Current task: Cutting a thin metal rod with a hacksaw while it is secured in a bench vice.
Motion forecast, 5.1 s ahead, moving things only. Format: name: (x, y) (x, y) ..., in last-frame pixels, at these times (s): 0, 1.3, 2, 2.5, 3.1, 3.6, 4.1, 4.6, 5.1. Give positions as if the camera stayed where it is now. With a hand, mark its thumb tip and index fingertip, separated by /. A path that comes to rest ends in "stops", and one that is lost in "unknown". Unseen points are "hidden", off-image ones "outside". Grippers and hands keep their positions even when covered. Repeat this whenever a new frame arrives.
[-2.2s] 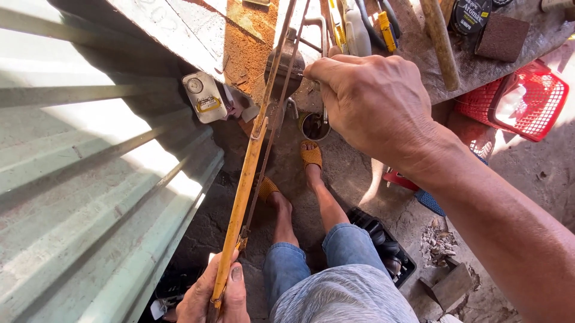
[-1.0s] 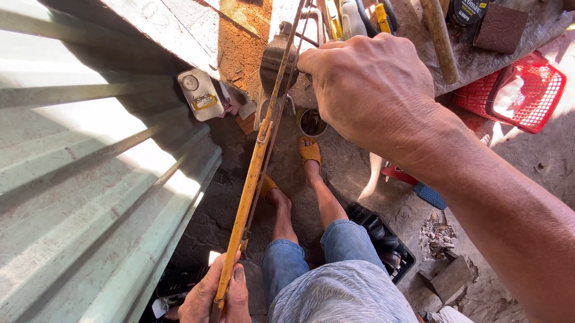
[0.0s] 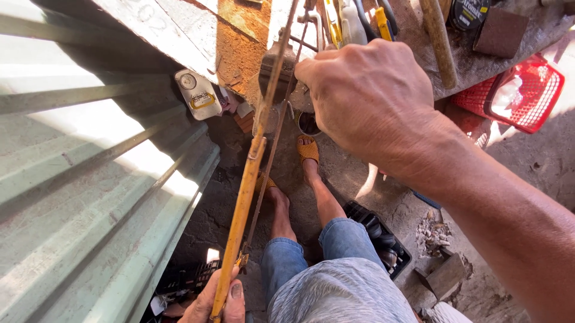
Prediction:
yellow hacksaw: (257, 149) (238, 95) (260, 67) (226, 72) (267, 37) (271, 29) (262, 64) (244, 104) (253, 79)
thin metal rod: hidden (362, 135) (374, 113) (319, 78) (299, 77) (299, 78) (298, 75) (302, 69) (299, 79)
left hand: (235, 283)/(227, 268) (241, 258)/(233, 234) (286, 211)/(269, 194) (271, 222)/(256, 207) (263, 178)/(249, 163) (263, 175)/(246, 161) (258, 191)/(243, 176) (246, 221)/(236, 209) (251, 197)/(242, 185)
right hand: (324, 83)/(330, 99) (374, 145)/(358, 142) (387, 119)/(374, 118) (333, 92)/(326, 89) (308, 91)/(307, 88) (307, 90)/(305, 89) (308, 86)/(306, 88) (310, 82)/(310, 84) (307, 92)/(306, 91)

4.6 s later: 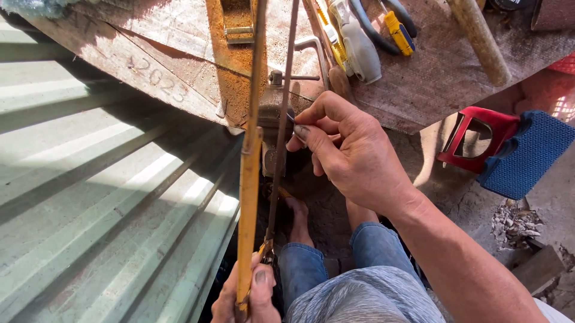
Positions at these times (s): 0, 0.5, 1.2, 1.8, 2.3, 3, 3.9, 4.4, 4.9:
yellow hacksaw: (252, 145) (256, 122) (277, 76) (275, 88) (281, 69) (284, 107) (240, 179) (287, 134) (288, 133)
left hand: (261, 265)/(253, 251) (262, 243)/(254, 230) (270, 222)/(257, 209) (270, 226)/(259, 212) (273, 219)/(261, 206) (268, 242)/(261, 229) (247, 284)/(251, 299) (263, 257)/(254, 244) (266, 255)/(260, 241)

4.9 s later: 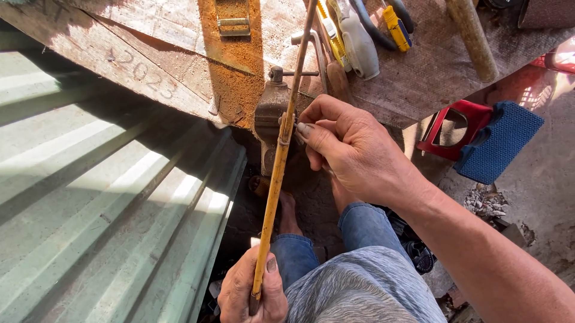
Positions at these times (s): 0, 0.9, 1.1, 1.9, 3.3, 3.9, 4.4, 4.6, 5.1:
yellow hacksaw: (286, 133) (294, 141) (290, 151) (282, 140) (268, 126) (280, 99) (265, 149) (268, 135) (268, 150)
left hand: (270, 259)/(263, 245) (277, 269)/(268, 259) (278, 271)/(271, 258) (269, 264)/(263, 251) (266, 263)/(251, 248) (269, 253)/(257, 238) (263, 284)/(252, 269) (264, 281)/(251, 265) (260, 298)/(249, 282)
right hand: (300, 129)/(300, 139) (300, 128)/(296, 139) (301, 128)/(294, 142) (303, 129)/(297, 134) (308, 138)/(295, 134) (339, 129)/(335, 132) (323, 130)/(326, 140) (322, 123)/(328, 130) (325, 124)/(332, 139)

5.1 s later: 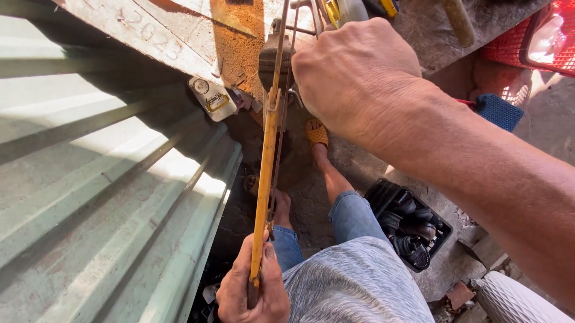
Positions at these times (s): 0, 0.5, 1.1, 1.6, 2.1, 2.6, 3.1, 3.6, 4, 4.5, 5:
yellow hacksaw: (273, 103) (275, 123) (279, 139) (270, 139) (268, 139) (264, 140) (269, 152) (278, 159) (255, 144) (274, 83) (273, 55)
left hand: (266, 249)/(255, 234) (269, 265)/(255, 251) (274, 273)/(260, 259) (270, 273)/(257, 258) (265, 280)/(256, 264) (265, 276)/(253, 262) (266, 283)/(257, 270) (267, 287)/(262, 276) (263, 296)/(251, 284) (266, 243)/(252, 225) (266, 215)/(255, 198)
right hand: (327, 70)/(333, 88) (327, 75)/(344, 99) (333, 76)/(340, 84) (333, 84)/(302, 55) (331, 87)/(297, 49) (339, 84)/(303, 53) (338, 84)/(305, 53) (337, 79)/(298, 51) (340, 78)/(302, 54) (345, 82)/(306, 59) (345, 96)/(310, 59)

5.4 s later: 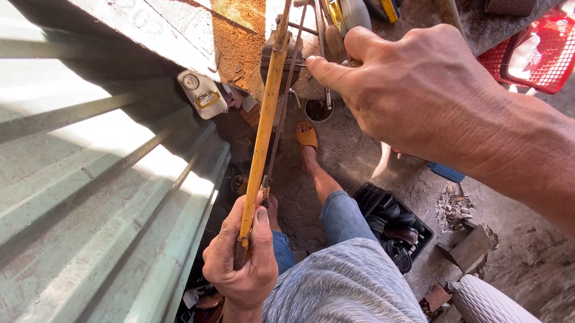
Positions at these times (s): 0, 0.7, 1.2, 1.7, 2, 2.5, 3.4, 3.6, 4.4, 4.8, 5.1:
yellow hacksaw: (280, 47) (260, 113) (243, 182) (246, 124) (286, 13) (288, 1) (246, 158) (270, 31) (290, 9) (290, 11) (268, 93)
thin metal rod: (302, 65) (302, 64) (303, 66) (300, 63) (303, 65) (302, 64) (300, 66) (300, 66) (298, 64) (299, 63) (316, 85)
left hand: (261, 213)/(247, 195) (255, 249)/(244, 236) (253, 286)/(251, 291) (248, 260)/(244, 248) (271, 169)/(262, 152) (271, 146)/(263, 128) (255, 275)/(245, 256) (264, 194)/(252, 179) (271, 163)/(264, 148) (276, 172)/(264, 152) (264, 227)/(254, 212)
right hand: (345, 95)/(314, 54) (360, 91)/(313, 52) (363, 96)/(316, 59) (354, 90)/(312, 52) (353, 89)/(315, 53) (358, 98)/(314, 57) (362, 87)/(311, 55) (358, 90)/(310, 54) (358, 101)/(312, 59) (361, 99)/(314, 54) (351, 94)/(307, 55)

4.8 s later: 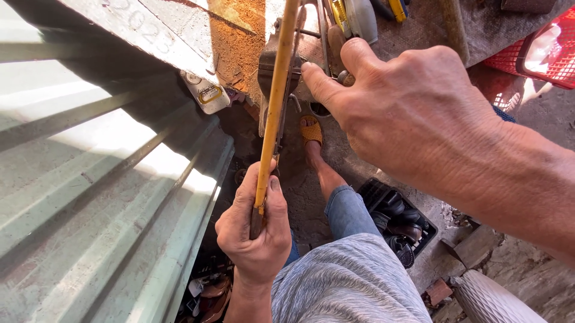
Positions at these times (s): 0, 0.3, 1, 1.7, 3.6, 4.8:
yellow hacksaw: (289, 20) (268, 99) (273, 72) (268, 28) (241, 78) (233, 152)
thin metal rod: (298, 73) (315, 96) (354, 149) (444, 112) (387, 276) hidden
left hand: (273, 184)/(261, 164) (262, 236)/(252, 220) (262, 236)/(248, 214) (311, 205)/(288, 186) (250, 252)/(237, 221) (263, 280)/(250, 248)
right hand: (362, 111)/(315, 64) (352, 106)/(307, 64) (381, 179)/(358, 148) (487, 138)/(446, 110) (416, 274)/(401, 257) (331, 137)/(298, 130)

